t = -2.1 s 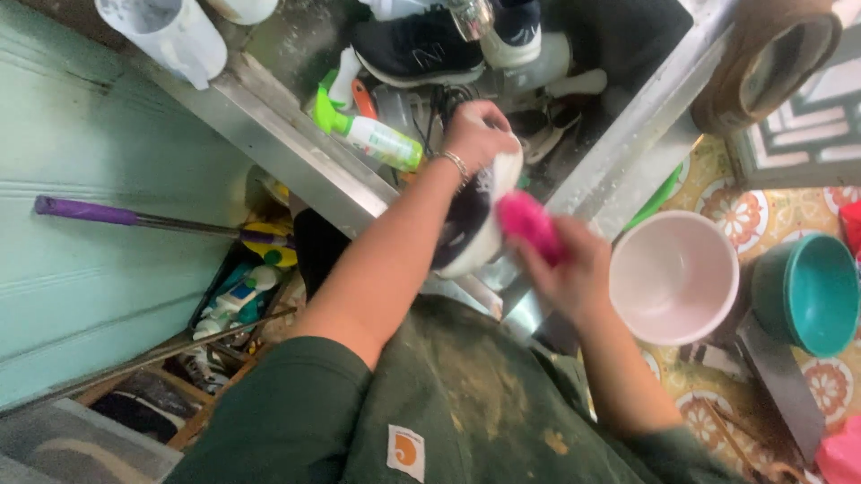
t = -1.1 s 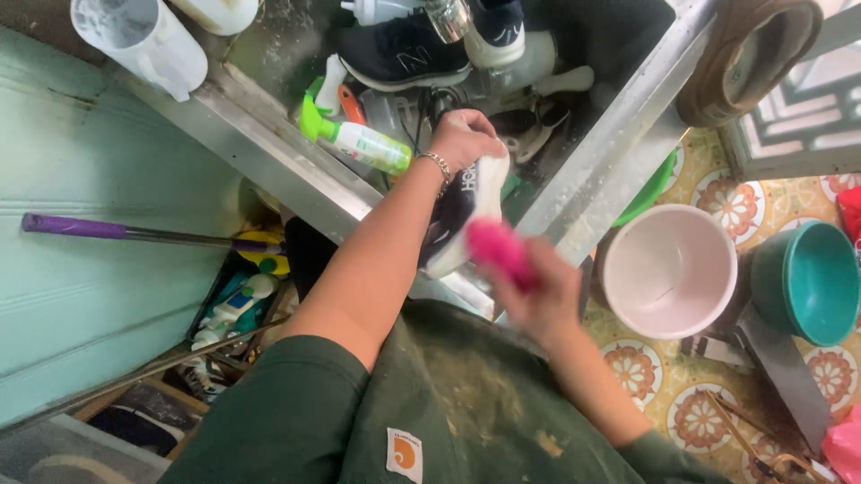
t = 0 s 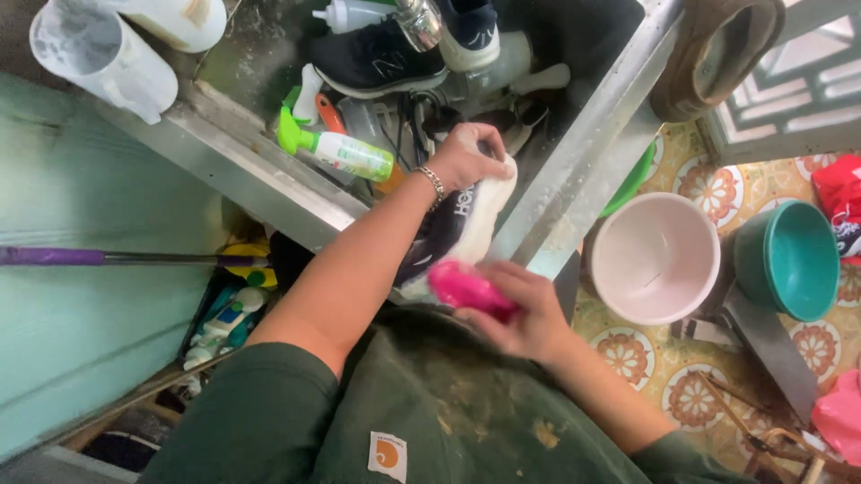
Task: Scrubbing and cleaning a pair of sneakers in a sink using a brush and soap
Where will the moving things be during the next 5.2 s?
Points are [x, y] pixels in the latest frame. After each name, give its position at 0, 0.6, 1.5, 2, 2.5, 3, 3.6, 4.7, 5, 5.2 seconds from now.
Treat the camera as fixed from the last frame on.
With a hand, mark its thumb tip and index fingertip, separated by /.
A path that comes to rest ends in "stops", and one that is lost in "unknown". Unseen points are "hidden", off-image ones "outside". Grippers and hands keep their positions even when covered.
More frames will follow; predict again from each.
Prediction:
navy Hoka sneaker with white sole: [460, 222] [448, 224] [435, 217] [486, 209] [506, 196] [520, 207] [506, 213] [546, 227] [530, 230] [522, 228]
pink scrub brush: [470, 289] [479, 256] [512, 202] [570, 201] [596, 161] [556, 215] [558, 219] [666, 145] [635, 192] [628, 193]
left hand: [510, 173]/[504, 159] [500, 170]/[497, 154] [452, 233]/[417, 180] [520, 227]/[504, 154] [528, 230]/[531, 143] [586, 257]/[544, 148] [557, 230]/[546, 156] [558, 265]/[575, 171] [559, 260]/[572, 162] [562, 258]/[565, 157]
right hand: [448, 315]/[461, 292] [459, 281]/[473, 260] [498, 205]/[505, 206] [554, 235]/[574, 168] [566, 194]/[570, 171] [520, 246]/[539, 201] [516, 261]/[530, 199] [649, 174]/[644, 134] [607, 242]/[620, 163] [607, 242]/[618, 166]

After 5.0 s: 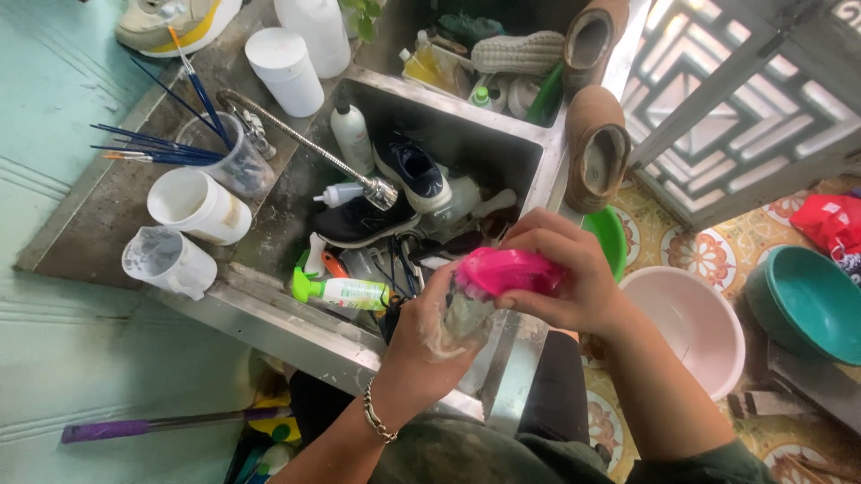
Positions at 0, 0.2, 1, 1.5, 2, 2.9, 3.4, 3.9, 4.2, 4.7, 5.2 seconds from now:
navy Hoka sneaker with white sole: [464, 315] [458, 314] [451, 304] [449, 302] [448, 301] [447, 302] [445, 303] [444, 303] [441, 303] [450, 297] [461, 313]
pink scrub brush: [509, 273] [504, 274] [491, 269] [489, 269] [489, 269] [488, 270] [486, 271] [485, 271] [479, 270] [439, 322] [476, 272]
left hand: [493, 334]/[479, 261] [494, 331]/[474, 259] [487, 324]/[460, 249] [485, 321]/[457, 248] [483, 317]/[456, 247] [480, 315]/[451, 246] [481, 315]/[451, 246] [483, 316]/[451, 246] [481, 314]/[448, 247] [498, 313]/[472, 259] [500, 319]/[479, 258]
right hand: [498, 309]/[497, 257] [497, 309]/[496, 258] [485, 303]/[487, 252] [480, 303]/[483, 253] [479, 302]/[483, 252] [478, 301]/[481, 251] [477, 301]/[481, 252] [477, 301]/[479, 252] [476, 299]/[479, 252] [432, 353]/[425, 315] [474, 297]/[467, 269]

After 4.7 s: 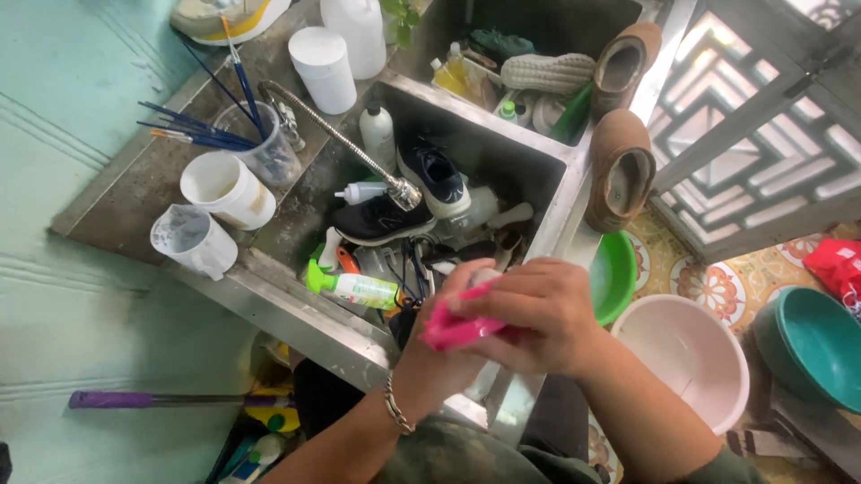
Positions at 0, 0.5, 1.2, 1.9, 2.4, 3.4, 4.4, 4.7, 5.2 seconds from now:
navy Hoka sneaker with white sole: [471, 298] [482, 314] [465, 304] [423, 311] [425, 306] [486, 239] [449, 238] [451, 237] [424, 255]
pink scrub brush: [463, 320] [502, 276] [495, 275] [474, 277] [457, 291] hidden [456, 230] stops
left hand: [517, 319]/[495, 264] [521, 324]/[504, 263] [497, 316]/[479, 256] [421, 261]/[424, 250] [408, 249]/[419, 263] [364, 196]/[349, 177] [441, 204]/[442, 204] [437, 183]/[437, 200] [400, 237]/[391, 236]
right hand: [456, 348]/[450, 311] [500, 299]/[493, 272] [487, 295]/[498, 264] [473, 272]/[483, 277] [438, 293]/[459, 292] [499, 208]/[514, 218] [462, 220]/[470, 231] [457, 226]/[467, 233] [445, 231]/[451, 239]

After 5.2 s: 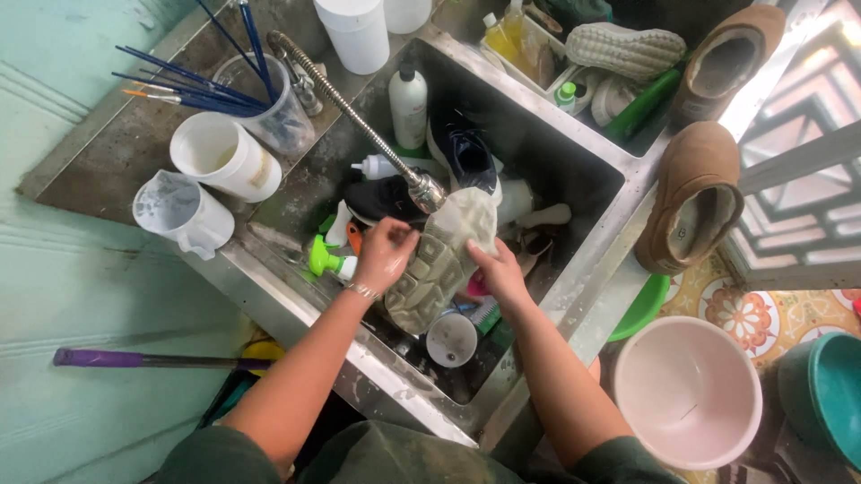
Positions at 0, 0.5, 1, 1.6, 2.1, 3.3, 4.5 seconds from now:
navy Hoka sneaker with white sole: [441, 261] [443, 261] [477, 217] [502, 211] [506, 215] [349, 334] [394, 328]
pink scrub brush: [479, 284] [479, 284] [479, 284] [479, 284] [479, 284] [424, 383] [381, 407]
left hand: [417, 236]/[408, 232] [352, 293]/[347, 285] [348, 278]/[341, 275] [357, 113]/[350, 83] [355, 122]/[330, 54] [353, 393]/[293, 333] [403, 391]/[379, 345]
right hand: [470, 240]/[475, 245] [468, 243]/[473, 242] [513, 221]/[510, 221] [557, 214]/[544, 221] [563, 218]/[546, 225] [441, 371]/[445, 372] [400, 384]/[425, 381]

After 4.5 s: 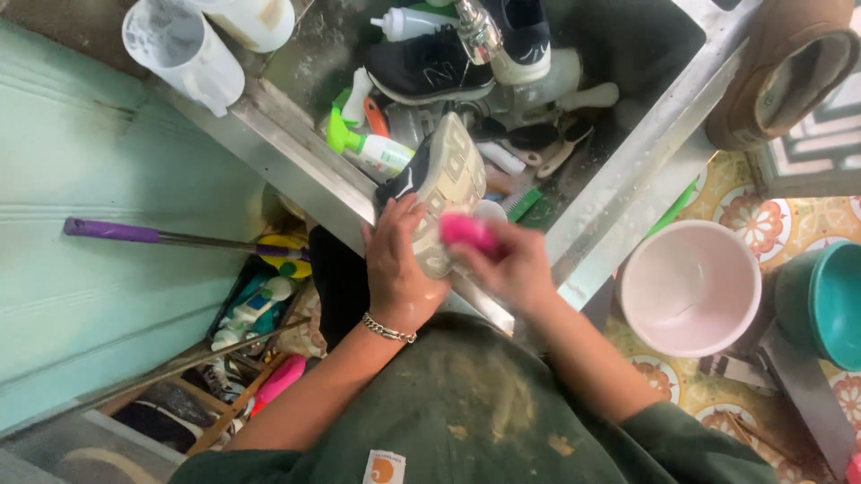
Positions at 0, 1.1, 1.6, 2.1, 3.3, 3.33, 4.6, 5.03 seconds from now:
navy Hoka sneaker with white sole: [439, 192] [437, 193] [446, 193] [445, 198] [434, 239] [436, 238] [445, 230] [446, 232]
pink scrub brush: [470, 234] [480, 222] [465, 228] [450, 247] [478, 186] [470, 198] [471, 200] [456, 205]
left hand: [445, 259]/[424, 208] [458, 242]/[421, 196] [465, 249]/[424, 192] [444, 242]/[420, 201] [423, 298]/[406, 244] [423, 297]/[406, 244] [432, 287]/[407, 227] [433, 286]/[413, 227]
right hand: [447, 248]/[471, 247] [449, 240]/[469, 236] [434, 248]/[458, 244] [418, 268]/[437, 258] [443, 221]/[462, 213] [443, 224]/[460, 215] [442, 236]/[455, 220] [433, 241]/[450, 225]

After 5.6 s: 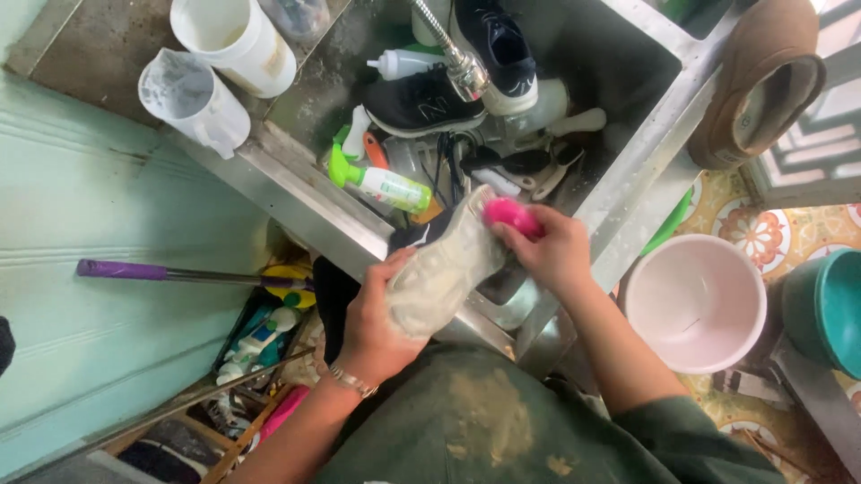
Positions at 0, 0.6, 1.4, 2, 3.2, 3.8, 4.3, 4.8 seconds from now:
navy Hoka sneaker with white sole: [441, 265] [385, 291] [390, 292] [393, 292] [402, 288] [409, 281] stops
pink scrub brush: [511, 216] [447, 244] [425, 236] [416, 243] [425, 253] [456, 265] [486, 228] [472, 245]
left hand: [435, 316]/[408, 262] [391, 363]/[332, 309] [391, 365]/[342, 315] [391, 365]/[345, 309] [396, 364]/[349, 309] [415, 353]/[359, 304] stops
right hand: [498, 228]/[519, 221] [434, 255]/[433, 244] [411, 255]/[409, 235] [404, 263]/[399, 237] [415, 266]/[411, 257] [439, 278]/[434, 270] [470, 242]/[473, 237] [454, 258]/[465, 257]

